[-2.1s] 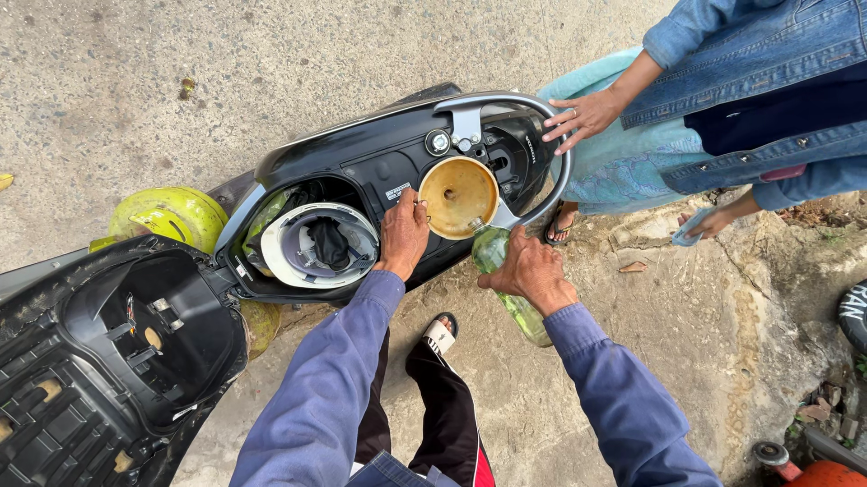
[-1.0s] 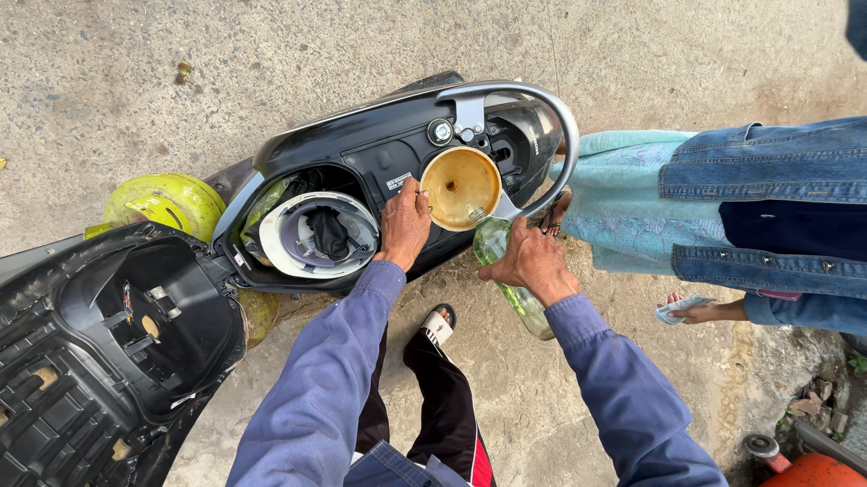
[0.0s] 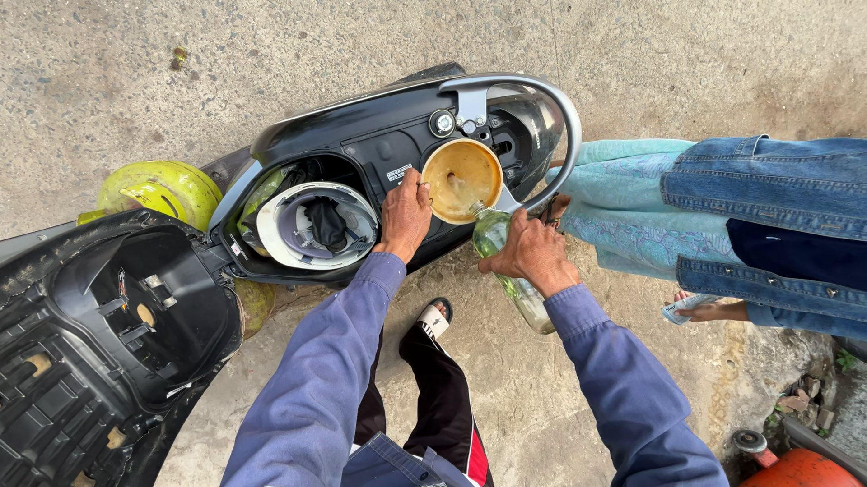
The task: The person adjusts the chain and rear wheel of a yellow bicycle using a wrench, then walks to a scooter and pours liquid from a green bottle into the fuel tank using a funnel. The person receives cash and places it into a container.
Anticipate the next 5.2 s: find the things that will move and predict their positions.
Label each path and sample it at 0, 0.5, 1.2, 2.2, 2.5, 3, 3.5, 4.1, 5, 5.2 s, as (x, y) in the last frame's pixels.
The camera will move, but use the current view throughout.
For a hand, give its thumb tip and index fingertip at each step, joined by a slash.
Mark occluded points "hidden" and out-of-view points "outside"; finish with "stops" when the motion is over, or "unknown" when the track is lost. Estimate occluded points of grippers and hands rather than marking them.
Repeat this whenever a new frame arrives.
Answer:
glass fuel bottle: (513, 269) (515, 270) (515, 270) (519, 268) (520, 268) (523, 268) (525, 267) (528, 266) (533, 261) (537, 256)
right hand: (481, 272)/(524, 224) (482, 272)/(523, 226) (482, 270)/(521, 226) (484, 268)/(524, 222) (485, 269)/(525, 221) (485, 268)/(528, 220) (488, 267)/(530, 220) (487, 267)/(532, 218) (492, 258)/(533, 241) (490, 253)/(531, 235)

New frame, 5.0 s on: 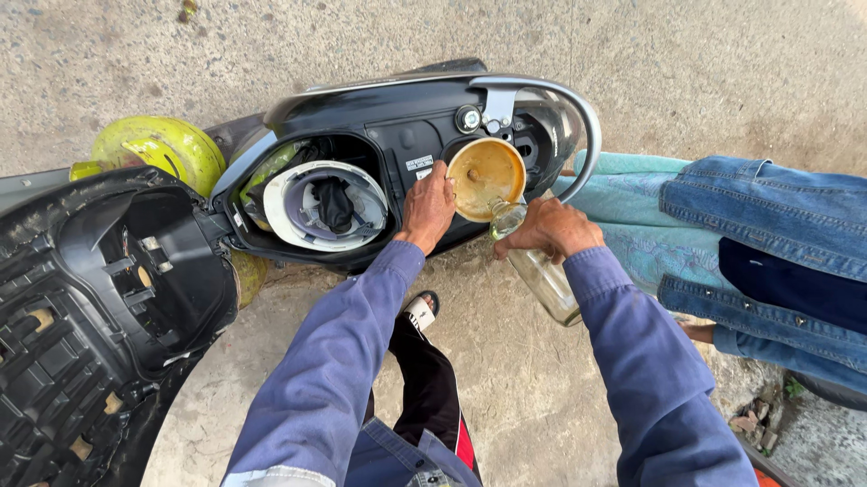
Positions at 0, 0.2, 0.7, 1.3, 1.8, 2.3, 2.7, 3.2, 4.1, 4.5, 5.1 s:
glass fuel bottle: (536, 265) (541, 261) (539, 257) (534, 263) (523, 276) (520, 262) (517, 266) (491, 336) outside outside outside
yellow plastic funnel: (485, 179) (487, 180) (487, 181) (484, 179) (478, 174) (466, 152) (448, 160) (415, 257) (411, 404) (401, 446) outside
bunch of banknotes: (668, 326) (668, 326) (668, 326) (668, 326) (668, 326) (668, 326) (668, 326) (668, 326) (668, 326) (668, 326) (550, 389)
left hand: (454, 175)/(446, 173) (456, 175)/(447, 171) (457, 173)/(448, 171) (455, 172)/(442, 168) (448, 171)/(438, 165) (432, 159)/(421, 170) (420, 173)/(412, 181) (410, 277)/(413, 280) (409, 427)/(430, 415) (407, 476)/(417, 467) outside
right hand: (498, 258)/(537, 246) (497, 253)/(537, 239) (498, 250)/(533, 237) (493, 250)/(531, 243) (490, 265)/(530, 229) (494, 261)/(532, 220) (493, 284)/(529, 227) (462, 367)/(499, 310) outside/(459, 486) outside/(514, 463) (559, 381)/(576, 365)

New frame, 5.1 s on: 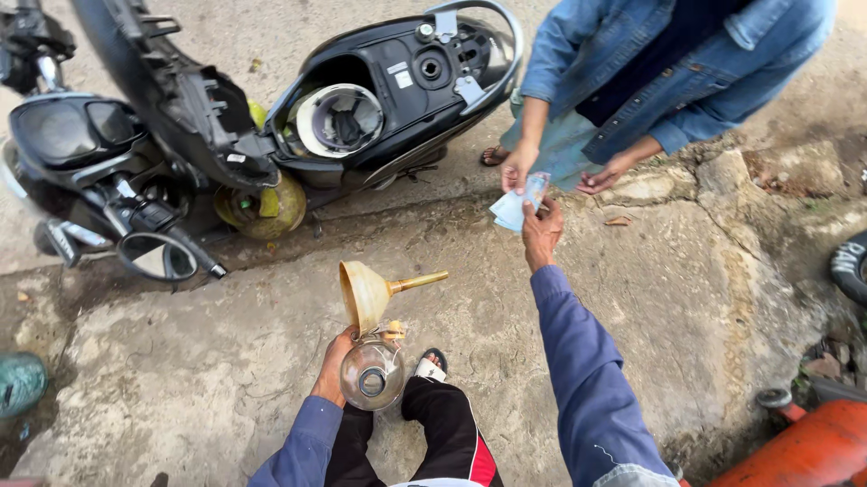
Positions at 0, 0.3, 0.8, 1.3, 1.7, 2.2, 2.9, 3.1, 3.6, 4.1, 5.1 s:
glass fuel bottle: (373, 373) (376, 390) (317, 448) outside outside outside outside outside outside outside outside
yellow plastic funnel: (366, 296) (356, 307) (271, 375) outside outside outside outside hidden outside hidden outside
bunch of banknotes: (520, 202) (539, 215) (400, 417) outside outside outside hidden hidden hidden outside hidden
left hand: (366, 316)/(384, 313) (353, 331)/(377, 330) (285, 400)/(301, 385) outside outside outside unknown
right hand: (523, 187)/(541, 184) (538, 200)/(540, 190) (402, 368)/(390, 373) outside outside outside outside outside outside outside unknown

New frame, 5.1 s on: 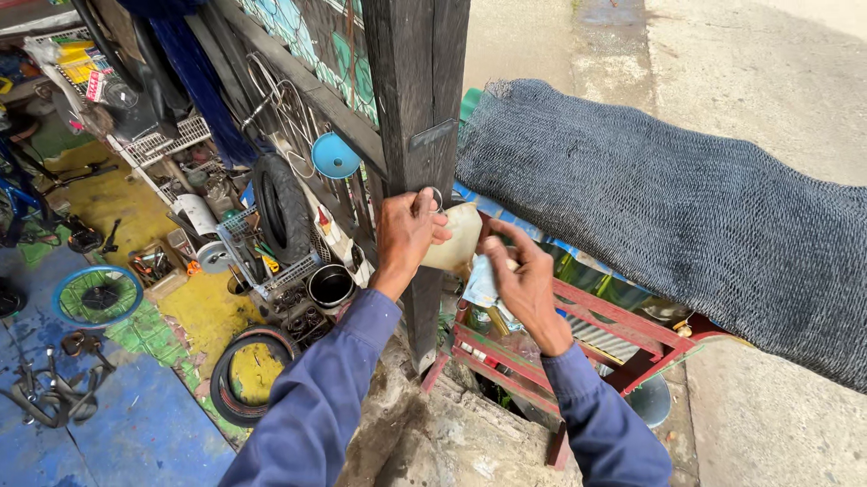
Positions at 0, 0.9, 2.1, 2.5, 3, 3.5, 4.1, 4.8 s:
bunch of banknotes: (485, 287) (189, 443) outside outside outside outside outside outside
left hand: (429, 192)/(434, 211) (167, 433)/(189, 423) outside outside outside outside outside outside
right hand: (488, 243)/(491, 221) (206, 400)/(200, 401) outside outside outside outside outside outside

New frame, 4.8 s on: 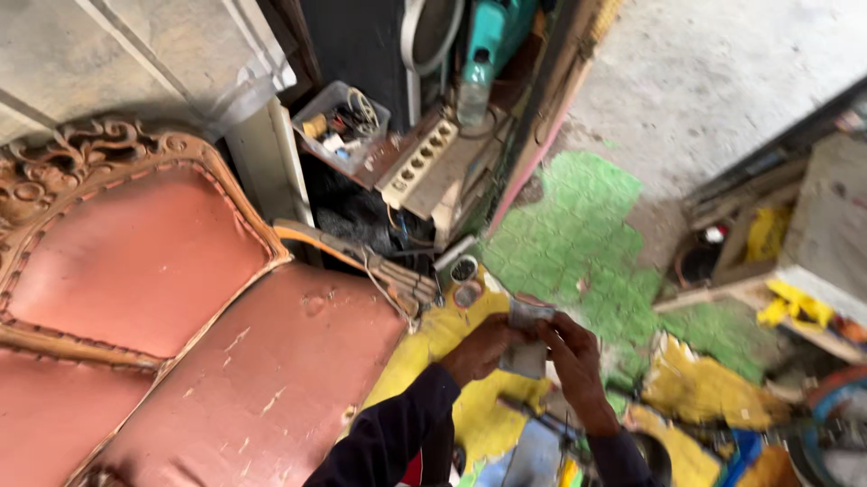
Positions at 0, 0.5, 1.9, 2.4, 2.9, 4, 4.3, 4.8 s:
bunch of banknotes: (526, 335) (449, 218) (341, 177) (341, 178) hidden (736, 200) (829, 187) outside
left hand: (529, 338)/(539, 329) (447, 222)/(456, 217) (351, 174)/(339, 178) (351, 178)/(339, 183) (489, 119)/(488, 112) (742, 203)/(742, 211) (829, 192)/(829, 201) outside
right hand: (543, 325)/(535, 323) (463, 200)/(459, 190) (422, 173)/(391, 179) (413, 149)/(402, 140) (573, 291)/(567, 285) (825, 281)/(827, 280) outside outside

